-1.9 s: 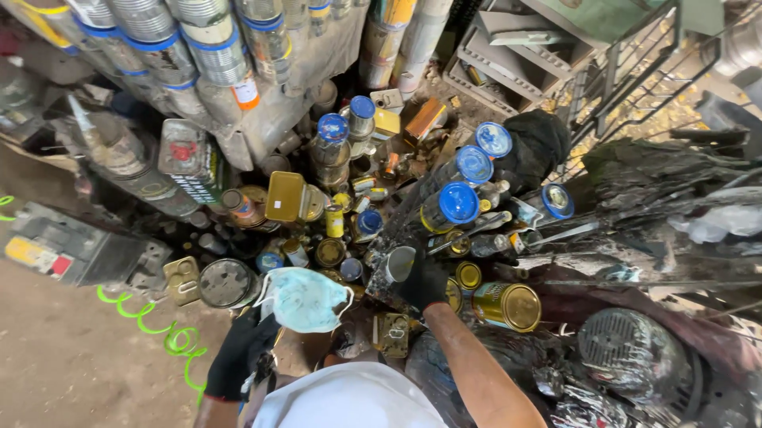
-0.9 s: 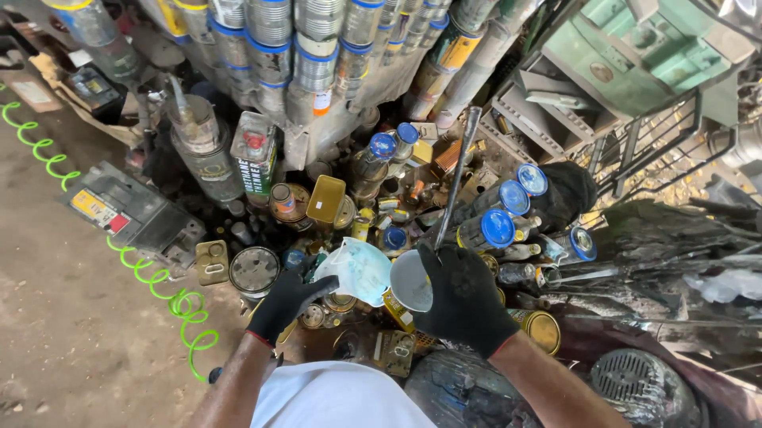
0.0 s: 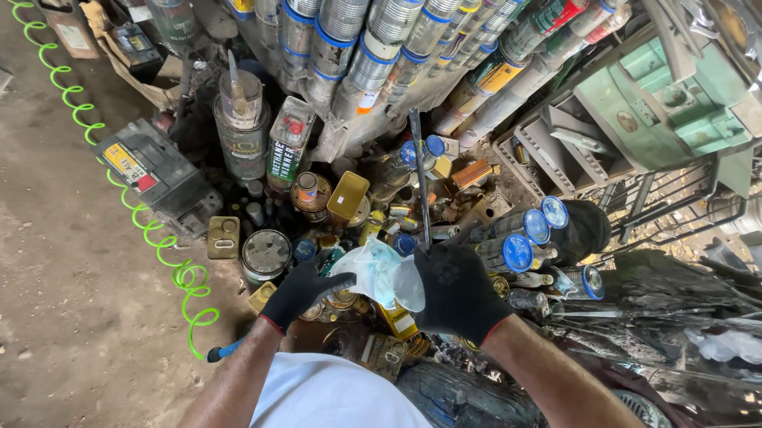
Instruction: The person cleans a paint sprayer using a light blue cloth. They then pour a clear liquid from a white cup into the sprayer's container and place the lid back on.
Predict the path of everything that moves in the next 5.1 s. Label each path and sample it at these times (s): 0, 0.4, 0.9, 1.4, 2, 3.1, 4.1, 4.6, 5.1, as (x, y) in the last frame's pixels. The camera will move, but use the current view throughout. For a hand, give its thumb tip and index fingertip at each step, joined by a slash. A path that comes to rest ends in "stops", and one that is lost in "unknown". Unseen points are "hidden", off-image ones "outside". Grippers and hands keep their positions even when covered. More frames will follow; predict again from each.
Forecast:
open ribbed metal can: (419, 289) (419, 292) (421, 294) (422, 293) (422, 295) (423, 296) (427, 299) stops
green coiled air hose: (186, 273) (185, 277) (183, 279) (180, 281) (181, 281) (176, 284) stops
right hand: (421, 306)/(421, 257) (422, 309)/(419, 263) (414, 314)/(421, 272) (424, 316)/(423, 269) (427, 323)/(423, 272) (429, 318)/(423, 271) (441, 322)/(428, 268) (442, 327)/(430, 278) (445, 332)/(435, 279)

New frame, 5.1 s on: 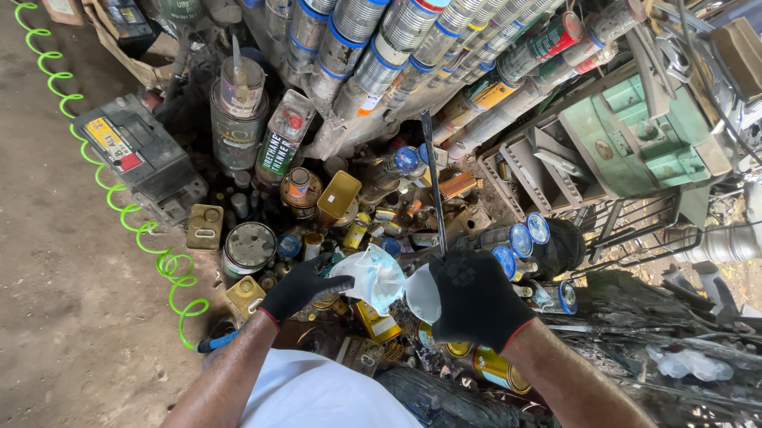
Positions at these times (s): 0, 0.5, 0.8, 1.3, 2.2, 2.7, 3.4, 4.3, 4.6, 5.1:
open ribbed metal can: (430, 298) (431, 300) (433, 302) (432, 302) (433, 303) (435, 307) (435, 308) stops
long metal stirring stick: (435, 182) (437, 185) (438, 185) (436, 186) (435, 188) (436, 189) (432, 192) stops
right hand: (441, 329)/(434, 278) (440, 329)/(434, 278) (442, 329)/(435, 279) (442, 329)/(438, 282) (444, 330)/(441, 287) (443, 332)/(441, 289) (441, 333)/(441, 292) stops

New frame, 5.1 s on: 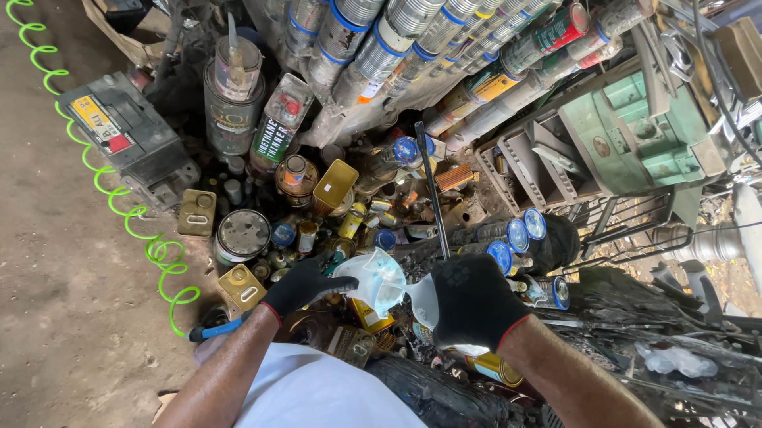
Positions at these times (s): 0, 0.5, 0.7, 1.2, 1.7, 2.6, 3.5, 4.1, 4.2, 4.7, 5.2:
light blue face mask: (374, 278) (374, 279) (374, 278) (374, 281) (375, 282) (375, 285) (378, 289) (381, 293) (380, 295) (384, 298) (385, 278)
open ribbed metal can: (435, 309) (435, 309) (435, 309) (436, 310) (438, 314) (443, 320) (453, 328) (459, 333) (460, 334) (457, 331) (458, 270)
long metal stirring stick: (433, 190) (431, 190) (431, 190) (431, 189) (430, 190) (429, 194) (423, 198) (419, 204) (418, 206) (421, 212) (511, 187)
spray gun with white cup: (337, 260) (337, 261) (337, 261) (337, 262) (338, 263) (338, 265) (339, 269) (342, 273) (343, 273) (349, 275) (355, 262)
green coiled air hose: (161, 251) (162, 251) (162, 250) (162, 253) (161, 252) (158, 253) (158, 253) (159, 251) (159, 251) (167, 245) (218, 244)
left hand: (354, 285)/(340, 253) (354, 285)/(342, 259) (354, 285)/(342, 257) (354, 286)/(342, 258) (355, 289)/(338, 258) (355, 290)/(338, 259) (357, 296)/(339, 264) (361, 299)/(345, 268) (361, 299)/(345, 267) (366, 303)/(350, 268) (367, 283)/(355, 255)
right hand: (440, 332)/(441, 293) (441, 333)/(445, 292) (440, 333)/(445, 292) (440, 334)/(444, 292) (440, 337)/(446, 294) (441, 336)/(449, 298) (441, 337)/(450, 298) (444, 333)/(450, 296) (439, 332)/(449, 295) (446, 332)/(449, 295) (457, 298)/(464, 247)

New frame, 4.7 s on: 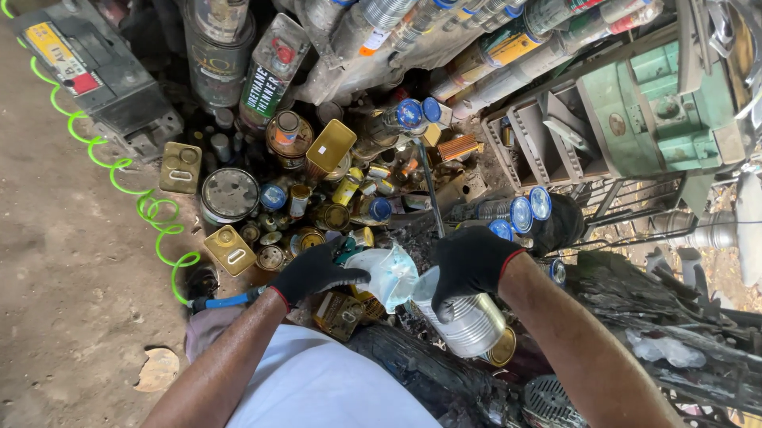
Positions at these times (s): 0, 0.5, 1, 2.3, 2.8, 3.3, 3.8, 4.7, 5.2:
light blue face mask: (385, 275) (387, 253) (384, 247) (417, 278) (433, 285) (448, 285) (467, 283) (441, 261) (443, 269)
open ribbed metal can: (460, 316) (464, 252) (431, 262) (446, 268) stops
long metal stirring stick: (431, 189) (537, 166) (500, 233) stops
spray gun with white cup: (349, 250) (356, 235) (351, 237) (377, 267) (383, 263) (385, 267) (393, 267) (377, 264) (377, 267)
green coiled air hose: (155, 209) (210, 211) (244, 214) (256, 230) (258, 232) (261, 232) (264, 230) (245, 235) (255, 231)
left hand: (365, 280)/(351, 242) (368, 258)/(357, 227) (363, 251)/(359, 225) (383, 277)/(381, 251) (387, 276)/(385, 250) (390, 275)/(393, 254) (396, 262)/(393, 249) (357, 246)/(358, 253) (355, 249)/(356, 258)
right hand: (448, 318)/(454, 278) (461, 280)/(473, 228) (430, 273)/(457, 244) (457, 294)/(453, 289) (453, 295)/(450, 286) (474, 303)/(466, 294) (491, 304)/(480, 297) (462, 268)/(455, 259) (464, 279)/(469, 282)

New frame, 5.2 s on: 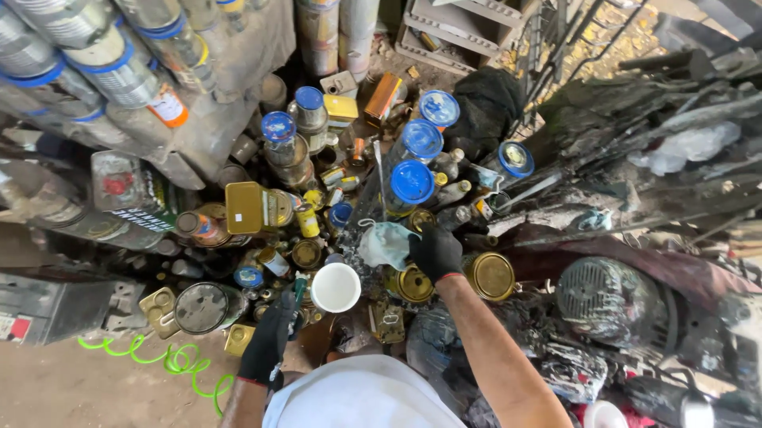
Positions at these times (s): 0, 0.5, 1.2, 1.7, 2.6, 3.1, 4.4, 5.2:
spray gun with white cup: (326, 291) (320, 286) (298, 272) (327, 279) (319, 319) (174, 406) outside outside
round white lid: (605, 417) (605, 417) (640, 406) (622, 412) (326, 318) outside outside outside
green coiled air hose: (180, 358) (188, 356) (209, 346) (222, 340) (165, 381) outside outside outside
left hand: (289, 295)/(304, 297) (284, 290)/(302, 284) (292, 313)/(302, 322) (307, 282)/(315, 300) (295, 310)/(301, 324) (160, 401)/(183, 370) outside outside
right hand: (412, 238)/(421, 235) (495, 246)/(503, 233) (617, 389)/(639, 378) (595, 393)/(621, 397) (339, 354)/(306, 307) outside outside outside

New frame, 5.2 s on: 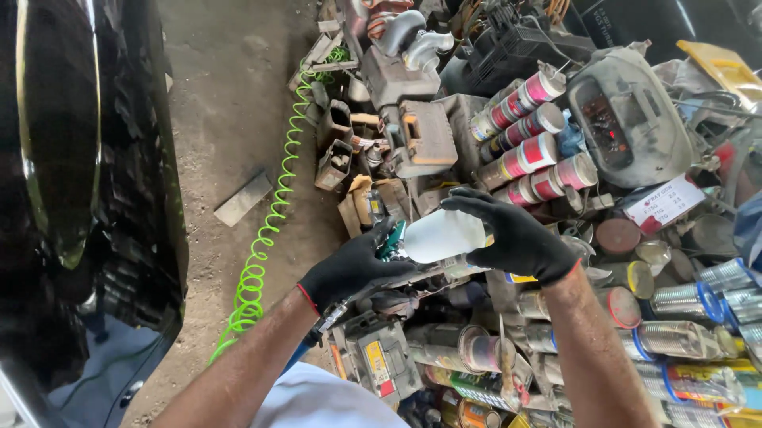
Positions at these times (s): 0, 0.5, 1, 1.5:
spray gun with white cup: (425, 240) (438, 144) (385, 54) (335, 12)
round white lid: (475, 228) (470, 121) (409, 17) outside
green coiled air hose: (254, 276) (308, 189) (365, 28) (336, 79)
left hand: (415, 269)/(410, 232) (427, 169)/(417, 137) (375, 87)/(365, 61) (322, 65)/(312, 45)
right hand: (471, 260)/(444, 201) (458, 122)/(463, 105) (393, 30)/outside outside

